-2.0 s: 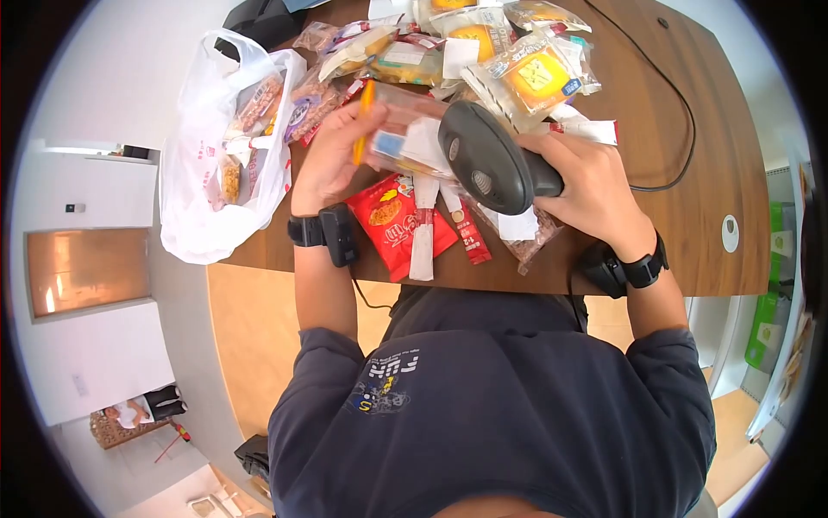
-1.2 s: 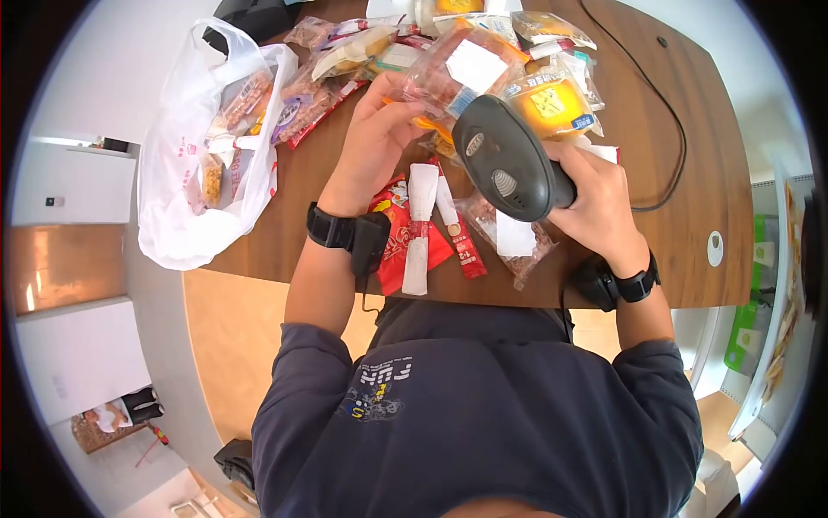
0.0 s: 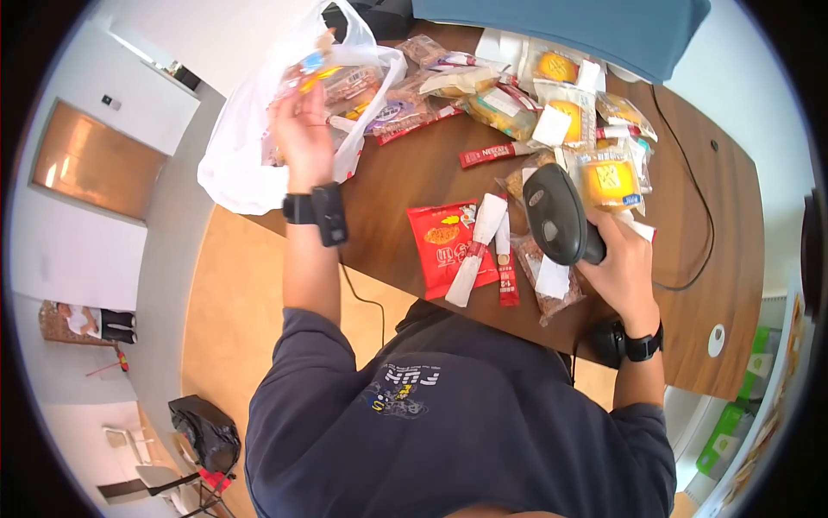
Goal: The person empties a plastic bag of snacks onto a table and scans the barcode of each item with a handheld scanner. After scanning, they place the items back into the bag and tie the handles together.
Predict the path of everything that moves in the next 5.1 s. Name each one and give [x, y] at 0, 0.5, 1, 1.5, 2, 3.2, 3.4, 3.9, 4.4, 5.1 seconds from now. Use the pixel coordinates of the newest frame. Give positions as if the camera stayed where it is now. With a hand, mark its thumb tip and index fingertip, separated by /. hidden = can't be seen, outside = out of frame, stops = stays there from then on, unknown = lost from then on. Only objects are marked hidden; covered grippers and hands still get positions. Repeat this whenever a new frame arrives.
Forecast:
handheld barcode scanner: [559, 216] [555, 215] [552, 220] [555, 217] [558, 222] [548, 221] [548, 223] [548, 222] [563, 226] [546, 239]
clear snack packet with orange edge: [305, 71] [293, 102] stops
red coffee stick with long white label: [476, 249] [476, 249] [477, 217] [478, 115] [507, 159] [323, 97] [341, 95] stops
red snack packet: [449, 246] [449, 246] [449, 246] [449, 246] [449, 246] [449, 246] [449, 246] [464, 176] [442, 150] [472, 176]
left hand: [292, 91]/[291, 86] [445, 171]/[451, 165] [491, 205]/[478, 191] [470, 82]/[488, 101] [516, 118]/[528, 138] [319, 99]/[339, 98] [368, 78]/[388, 87] [459, 136]/[447, 132] [449, 83]/[462, 105] [472, 95]/[496, 127]
right hand: [581, 252]/[586, 213] [577, 247]/[581, 215] [578, 247]/[580, 217] [578, 248]/[581, 216] [581, 249]/[584, 214] [573, 253]/[572, 216] [574, 254]/[573, 218] [574, 253]/[574, 217] [577, 258]/[584, 219] [573, 269]/[571, 229]

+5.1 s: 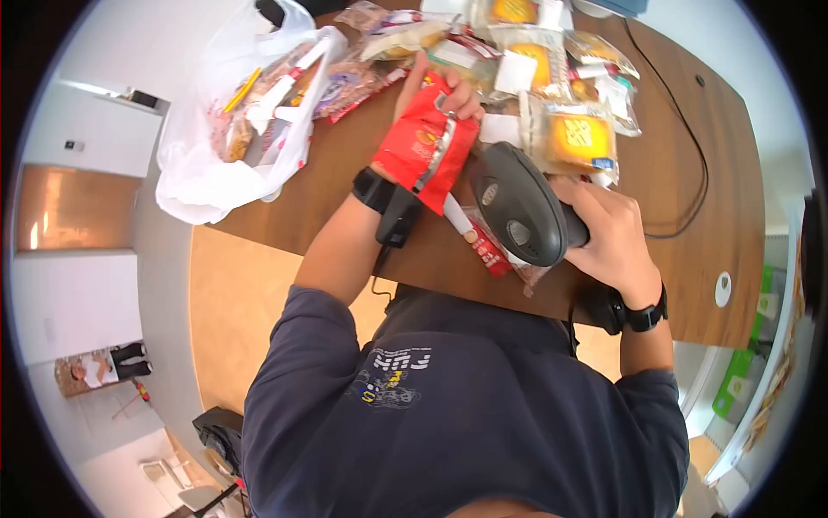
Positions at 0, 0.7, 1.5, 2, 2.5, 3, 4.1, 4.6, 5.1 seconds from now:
handheld barcode scanner: [523, 205] [511, 208] [511, 213] [547, 184] [538, 203] [527, 202] [515, 209] [551, 171] [551, 174]
red snack packet: [428, 145] [227, 141] stops
pale sandwich bread packet: [404, 41] [404, 41] [417, 35] [414, 94] [438, 115] [286, 80] [274, 129] stops
puffed rice bar with purple label: [339, 84] [339, 84] [339, 84] [339, 84] [339, 84] [339, 84] [359, 53] [466, 60] [508, 85]
left hand: [417, 54]/[447, 85] [260, 94]/[292, 60] [401, 44]/[391, 33] [422, 64]/[463, 82] [479, 101]/[484, 118] [296, 57]/[312, 51] [365, 63]/[331, 53] [417, 61]/[474, 64] [455, 80]/[502, 83]
right hand: [558, 234]/[550, 191] [554, 233]/[534, 193] [558, 236]/[541, 195] [562, 220]/[567, 173] [559, 229]/[563, 188] [557, 230]/[550, 185] [559, 232]/[544, 191] [566, 210]/[574, 162] [563, 205]/[574, 164]

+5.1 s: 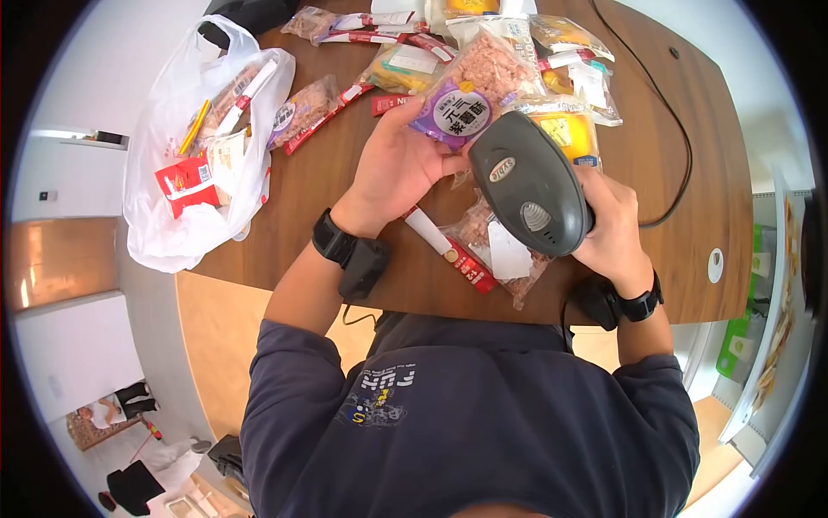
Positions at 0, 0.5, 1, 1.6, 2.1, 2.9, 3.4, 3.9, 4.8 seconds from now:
handheld barcode scanner: [530, 184] [519, 193] [508, 200] [504, 204] [510, 200] [503, 205] [501, 202] [499, 207] [515, 180]
puffed rice bar with purple label: [474, 91] [364, 41] [226, 111] stops
puffed rice bar with purple label: [303, 110] [303, 110] [303, 110] [324, 99] [431, 155] [279, 84] [204, 183] stops
red Nescafe coffee stick: [325, 118] [325, 118] [325, 118] [325, 118] [325, 118] [325, 118] [325, 118] [383, 140] [440, 143]
left hand: [413, 93]/[467, 87] [305, 72]/[356, 46] [191, 136]/[222, 87] [349, 99]/[315, 80] [396, 80]/[453, 96] [221, 98]/[292, 44] [264, 76]/[304, 55] [353, 141]/[363, 126] [418, 107]/[448, 121]
right hand: [546, 215]/[554, 172] [543, 219]/[542, 180] [541, 226]/[535, 187] [543, 229]/[532, 191] [543, 228]/[539, 187] [540, 232]/[530, 190] [539, 228]/[528, 187] [539, 228]/[528, 192] [543, 216]/[543, 174]

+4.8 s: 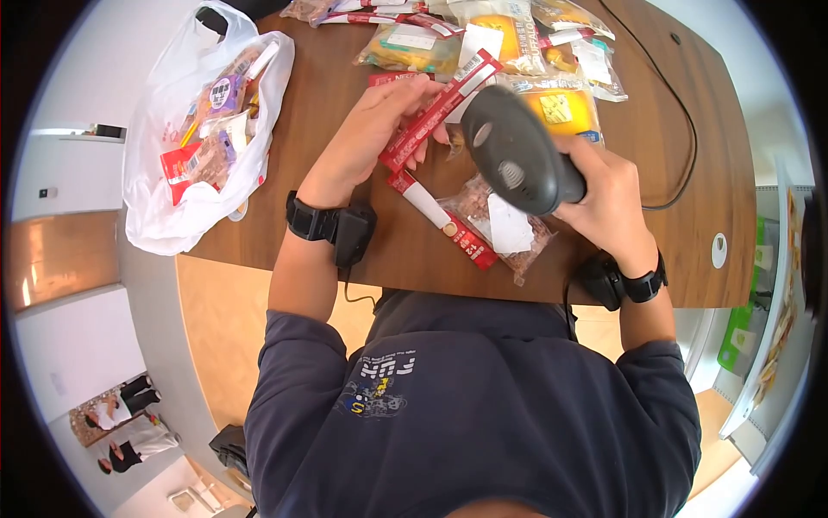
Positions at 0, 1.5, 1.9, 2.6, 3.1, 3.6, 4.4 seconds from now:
handheld barcode scanner: [517, 152] [519, 140] [517, 147] [516, 151] [511, 177] [507, 172] [504, 171]
red Nescafe coffee stick: [441, 219] [441, 219] [404, 158] [450, 64] [474, 81] [325, 37] hidden
left hand: [418, 78]/[448, 94] [425, 174]/[433, 149] [379, 168]/[380, 151] [421, 59]/[465, 87] [444, 70]/[485, 106] [314, 36]/[359, 28] [408, 63]/[389, 27]
right hand: [546, 189]/[545, 145] [548, 181]/[551, 137] [548, 183]/[550, 141] [548, 190]/[546, 144] [548, 205]/[542, 162] stops

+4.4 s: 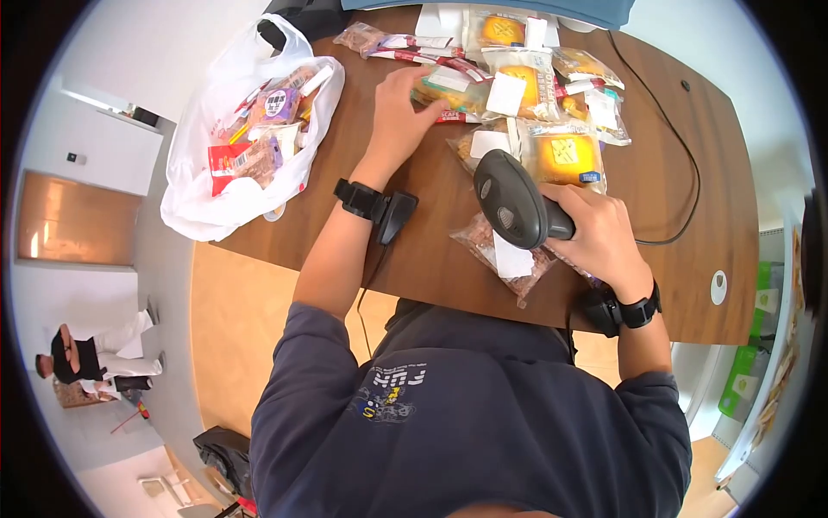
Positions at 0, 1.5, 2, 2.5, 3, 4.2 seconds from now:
handheld barcode scanner: [515, 199] [533, 178] [527, 183] [521, 183] [520, 191] [531, 181]
yellow cake packet with teal print: [450, 89] [466, 130] [288, 60] [236, 112] stops
left hand: [443, 102]/[430, 69] [459, 91]/[472, 104] [262, 73]/[278, 54] [241, 93]/[262, 83] [452, 122]/[453, 106] [450, 103]/[451, 141]
right hand: [547, 228]/[543, 191] [553, 220]/[557, 177] [551, 220]/[551, 178] [549, 222]/[548, 179] [549, 227]/[546, 183] [555, 219]/[557, 177]

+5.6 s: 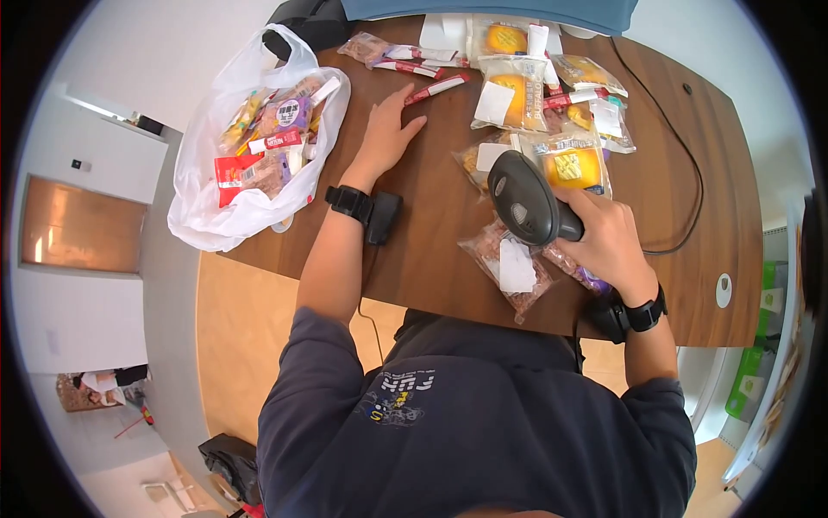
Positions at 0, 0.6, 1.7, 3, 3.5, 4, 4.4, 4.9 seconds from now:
handheld barcode scanner: [528, 199] [527, 201] [527, 197] [544, 171] [593, 142] [545, 180] [547, 181] [537, 184]
red Nescafe coffee stick: [431, 91] [435, 108] [257, 100] hidden hidden hidden hidden hidden
puffed rice bar with white sticker: [512, 265] [512, 265] [512, 265] [485, 215] [451, 96] [491, 128] [478, 114] [259, 85]
left hand: [422, 115]/[413, 85] [420, 118]/[411, 112] [247, 89]/[268, 81] [474, 241]/[475, 179] [417, 97]/[477, 101] [452, 117]/[509, 148] [438, 108]/[494, 131] [242, 95]/[282, 67]
right hand: [556, 237]/[554, 193] [555, 235]/[555, 193] [552, 233]/[552, 195] [557, 216]/[563, 180] [590, 180]/[602, 163] [565, 222]/[569, 179] [562, 222]/[568, 185] [560, 224]/[560, 184]

